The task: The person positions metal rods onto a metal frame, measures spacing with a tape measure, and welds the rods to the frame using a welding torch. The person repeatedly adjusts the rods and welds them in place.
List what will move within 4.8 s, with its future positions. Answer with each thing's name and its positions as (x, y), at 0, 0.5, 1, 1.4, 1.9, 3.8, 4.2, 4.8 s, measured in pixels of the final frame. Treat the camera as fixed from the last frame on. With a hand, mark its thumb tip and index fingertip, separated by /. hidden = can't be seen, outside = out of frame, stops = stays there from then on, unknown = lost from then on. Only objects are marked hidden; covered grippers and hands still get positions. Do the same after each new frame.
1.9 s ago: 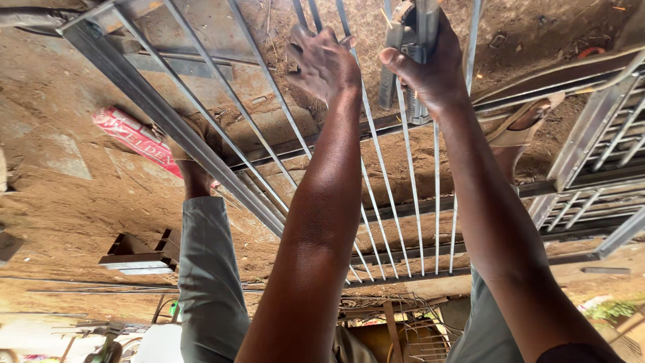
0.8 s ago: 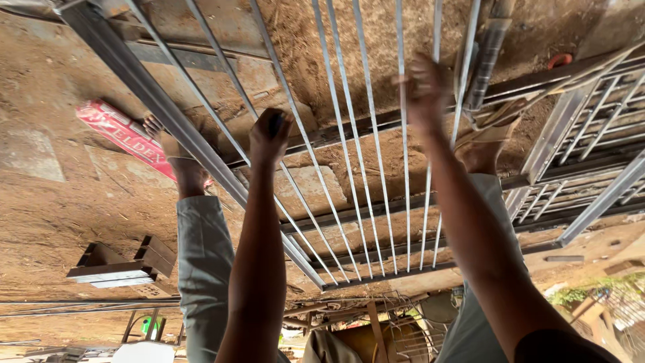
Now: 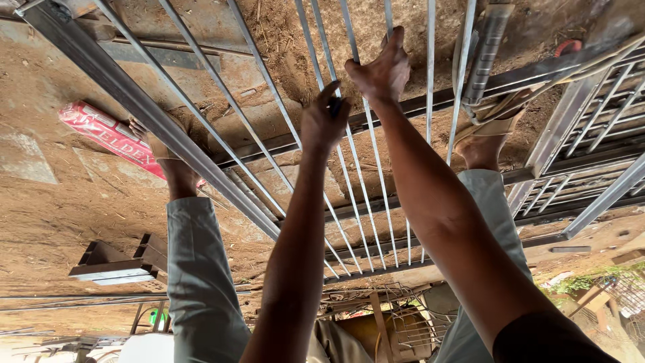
blue tape measure: (334, 105) (358, 120) (365, 116) (358, 128) (303, 138) hidden hidden (185, 124)
thin square metal rod: (350, 136) (350, 136) (350, 136) (350, 136) (350, 136) (330, 133) stops
thin square metal rod: (337, 141) (337, 141) (337, 141) (337, 141) (337, 141) (337, 141) (329, 137) (313, 142)
left hand: (351, 97)/(338, 82) (389, 121)/(365, 83) (388, 117)/(371, 81) (381, 121)/(362, 90) (316, 124)/(306, 108) outside/(229, 10) (237, 4)/(233, 7) (189, 107)/(184, 107)
right hand: (357, 59)/(394, 32) (364, 57)/(393, 37) (367, 56)/(392, 41) (348, 68)/(388, 48) (322, 139)/(317, 123) (316, 70)/(310, 52) (306, 101)/(316, 75) (296, 108)/(292, 94)

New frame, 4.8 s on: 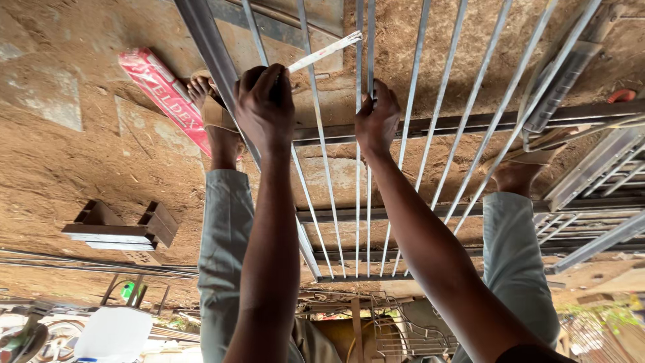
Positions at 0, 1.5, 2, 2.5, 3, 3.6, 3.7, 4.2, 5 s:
blue tape measure: (274, 86) (281, 133) (280, 137) (261, 123) (255, 120) (266, 108) (262, 96) (301, 16) outside
thin square metal rod: (359, 136) (359, 136) (359, 136) (357, 131) (346, 133) (349, 138) (349, 134) (353, 121) (353, 121)
left hand: (283, 69)/(278, 68) (295, 119)/(291, 112) (296, 123)/(292, 118) (273, 112)/(268, 107) (265, 108)/(261, 103) (280, 96)/(276, 91) (276, 83)/(272, 80) (312, 4)/outside outside
right hand: (371, 97)/(372, 82) (368, 82)/(367, 70) (364, 79)/(363, 72) (353, 88)/(363, 63) (343, 90)/(343, 69) (344, 89)/(343, 87) (348, 87)/(350, 65) (392, 71)/(394, 59) (398, 65)/(385, 72)

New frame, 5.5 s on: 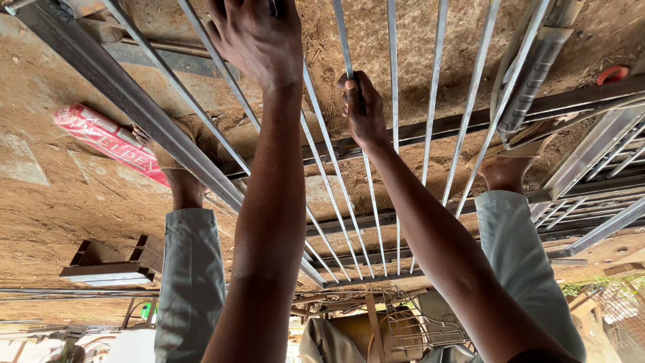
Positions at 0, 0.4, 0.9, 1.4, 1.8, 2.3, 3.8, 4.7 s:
welding electrode holder: (541, 61) (541, 61) (541, 61) (541, 61) (541, 61) (541, 61) (437, 21) (391, 30)
thin square metal rod: (363, 143) (364, 143) (362, 144) (362, 145) (360, 145) (356, 136) (358, 146) (350, 135)
left hand: outside outside outside outside outside (327, 59)/(315, 61) (318, 48)/(320, 62) (318, 55)/(318, 58)
right hand: (353, 82)/(341, 88) (352, 83)/(341, 90) (348, 84)/(338, 92) (348, 86)/(339, 93) (345, 83)/(340, 80) (341, 67)/(342, 67) (389, 97)/(407, 38) (364, 96)/(381, 43)

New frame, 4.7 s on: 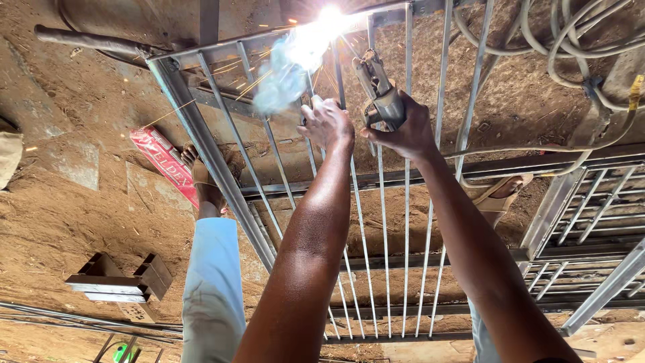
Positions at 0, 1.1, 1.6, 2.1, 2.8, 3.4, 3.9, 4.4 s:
welding electrode holder: (383, 96) (375, 102) (376, 100) (376, 100) (376, 102) (416, 126) (389, 123) (396, 124)
blue tape measure: hidden hidden hidden hidden hidden (349, 115) (305, 172) (304, 175)
thin square metal rod: (353, 169) (357, 166) (358, 167) (359, 166) (358, 167) (363, 176) (364, 186) (364, 186)
left hand: (336, 110)/(336, 112) (335, 95)/(339, 108) (336, 92)/(335, 100) (332, 95)/(337, 102) (336, 100)/(326, 103) (355, 111)/(348, 109) (318, 163)/(314, 163) (316, 166)/(312, 164)
right hand: (364, 134)/(378, 104) (358, 130)/(383, 103) (358, 131)/(383, 100) (357, 131)/(384, 99) (358, 126)/(379, 105) (413, 146)/(426, 131) (395, 145)/(406, 125) (393, 143)/(407, 132)

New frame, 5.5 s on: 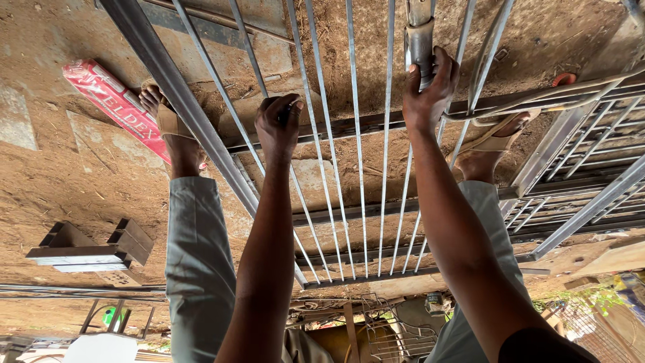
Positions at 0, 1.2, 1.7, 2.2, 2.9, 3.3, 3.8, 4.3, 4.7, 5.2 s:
welding electrode holder: (420, 35) (426, 56) stops
blue tape measure: (285, 114) (227, 28) (226, 13) (228, 3) outside outside outside outside outside outside
thin square metal rod: (330, 131) (327, 133) (329, 125) (329, 122) (326, 120) (326, 121) (326, 120) (323, 117) stops
left hand: (300, 102)/(295, 98) (225, 9)/(209, 1) outside outside outside outside outside outside outside outside
right hand: (422, 66)/(440, 48) (321, 72)/(316, 61) (323, 73)/(319, 61) (324, 73)/(319, 63) (320, 76)/(317, 66) (320, 75)/(319, 64) (319, 71)/(317, 65) (303, 29)/(312, 40) (306, 32)/(317, 48) (304, 24)/(316, 42)

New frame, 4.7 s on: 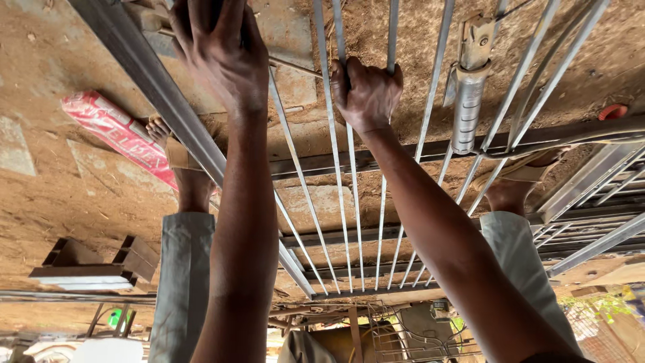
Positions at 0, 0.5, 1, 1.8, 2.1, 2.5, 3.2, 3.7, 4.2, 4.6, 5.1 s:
blue tape measure: (242, 30) (245, 36) (222, 64) (204, 100) (193, 133) (148, 170) (109, 131) (112, 124) stops
flat steel strip: (161, 44) (161, 44) (161, 44) (161, 44) (161, 44) (161, 44) (161, 44) (214, 109) outside (261, 102) (341, 89)
left hand: outside (256, 10)/outside (241, 39)/(222, 37) (207, 79)/(215, 80) (207, 106)/(202, 103) (154, 143)/(150, 141) (157, 87)/(142, 92) (175, 79)/(166, 92) (53, 161)/(26, 158) (309, 96)/(274, 79) (353, 64)/(335, 50)
right hand: (336, 63)/(346, 79) (334, 55)/(346, 72) (341, 57)/(349, 70) (345, 57)/(353, 70) (269, 112)/(254, 94) (270, 82)/(261, 67) (276, 105)/(262, 80) (258, 106)/(252, 87) (319, 92)/(379, 59) (379, 83)/(379, 88) (373, 83)/(386, 79)

